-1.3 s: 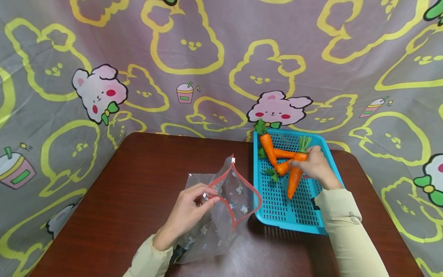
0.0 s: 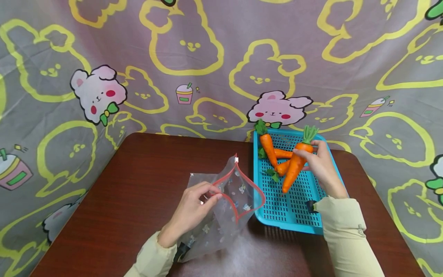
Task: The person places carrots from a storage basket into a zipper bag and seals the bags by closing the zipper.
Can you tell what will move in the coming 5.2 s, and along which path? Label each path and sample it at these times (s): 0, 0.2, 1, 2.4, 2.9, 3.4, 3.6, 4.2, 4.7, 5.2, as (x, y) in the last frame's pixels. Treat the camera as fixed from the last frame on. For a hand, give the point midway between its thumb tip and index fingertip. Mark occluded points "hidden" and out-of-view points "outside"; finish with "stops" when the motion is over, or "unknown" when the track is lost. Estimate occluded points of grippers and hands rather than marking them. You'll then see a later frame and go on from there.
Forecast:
carrot with thin green stalks: (296, 165) (296, 165) (295, 161) (281, 162) (271, 167) (263, 175) (260, 177) (254, 184) (252, 190) (252, 193)
right hand: (303, 145) (305, 144) (306, 140) (290, 142) (281, 149) (270, 155) (267, 157) (259, 163) (257, 168) (255, 170)

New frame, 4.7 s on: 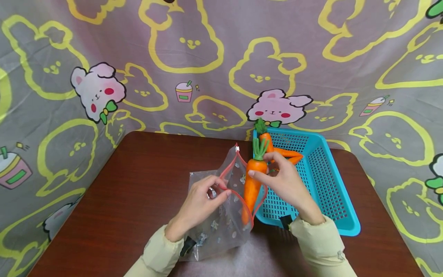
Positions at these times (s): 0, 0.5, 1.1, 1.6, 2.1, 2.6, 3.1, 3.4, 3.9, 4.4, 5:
clear zipper bag with red zipper: (221, 209) (221, 209) (222, 209) (222, 210) (222, 210) (223, 210) (224, 210) (222, 212) (226, 211) (224, 205) (220, 198)
carrot with thin green stalks: (252, 189) (252, 192) (251, 194) (250, 196) (248, 198) (248, 199) (244, 201) (232, 220) (231, 218) (215, 212) (190, 218)
left hand: (228, 193) (228, 192) (228, 191) (230, 190) (231, 190) (231, 190) (232, 191) (232, 192) (230, 192) (223, 178) (223, 167)
right hand: (257, 167) (254, 169) (252, 171) (249, 172) (246, 174) (245, 175) (245, 176) (248, 174) (257, 173) (258, 183) (252, 181)

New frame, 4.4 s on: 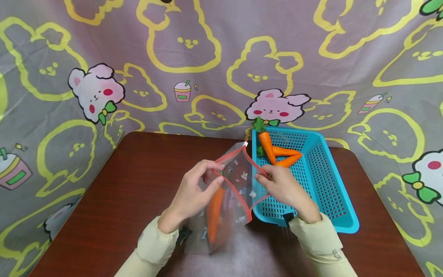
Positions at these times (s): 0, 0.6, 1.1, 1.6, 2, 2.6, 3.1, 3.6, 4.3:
carrot with thin green stalks: (215, 210) (189, 217) (181, 220) (187, 226) stops
left hand: (222, 176) (222, 166) (228, 175) (229, 181) (230, 178) (229, 187) (226, 193) stops
right hand: (257, 182) (251, 180) (252, 182) (261, 183) (260, 183) (263, 182) (265, 181) (265, 182) (269, 176)

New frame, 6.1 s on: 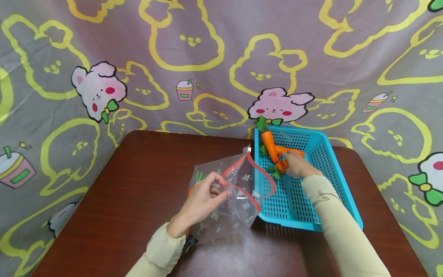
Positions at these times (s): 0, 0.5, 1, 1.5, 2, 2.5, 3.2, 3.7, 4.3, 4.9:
right hand: (282, 165) (282, 167) (278, 168) (276, 170) (276, 172) (275, 172) (273, 167) (275, 165) (278, 160) (283, 154)

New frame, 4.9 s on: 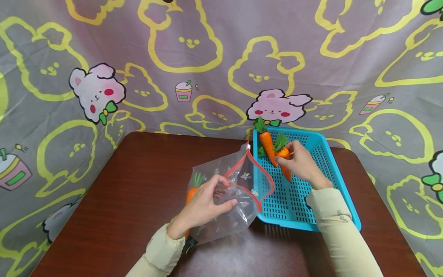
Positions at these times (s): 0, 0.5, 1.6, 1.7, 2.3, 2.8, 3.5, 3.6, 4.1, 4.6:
carrot with broad green leaves: (284, 163) (287, 163) (292, 160) (292, 160) (291, 157) (289, 157) (283, 156) (282, 156) (273, 156) (267, 162)
left hand: (232, 196) (232, 195) (233, 193) (233, 193) (233, 194) (233, 193) (234, 189) stops
right hand: (282, 155) (286, 149) (294, 140) (294, 140) (295, 136) (295, 136) (295, 135) (294, 135) (287, 138) (277, 143)

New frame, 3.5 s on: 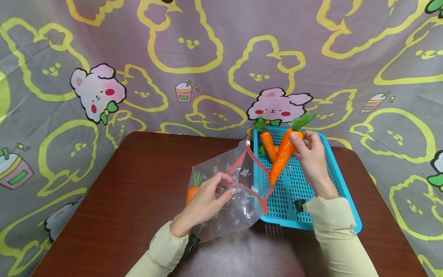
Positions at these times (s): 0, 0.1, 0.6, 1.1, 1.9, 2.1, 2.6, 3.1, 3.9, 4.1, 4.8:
carrot with broad green leaves: (283, 155) (283, 155) (274, 155) (267, 162) (261, 167) (258, 169) (253, 173) (249, 180) (244, 187) (243, 189) (240, 191)
left hand: (235, 189) (234, 188) (234, 187) (233, 186) (232, 184) (232, 183) (233, 181) (233, 178) (232, 175) stops
right hand: (296, 134) (295, 134) (287, 137) (278, 142) (271, 147) (268, 149) (263, 154) (257, 160) (253, 166) (252, 167) (250, 172)

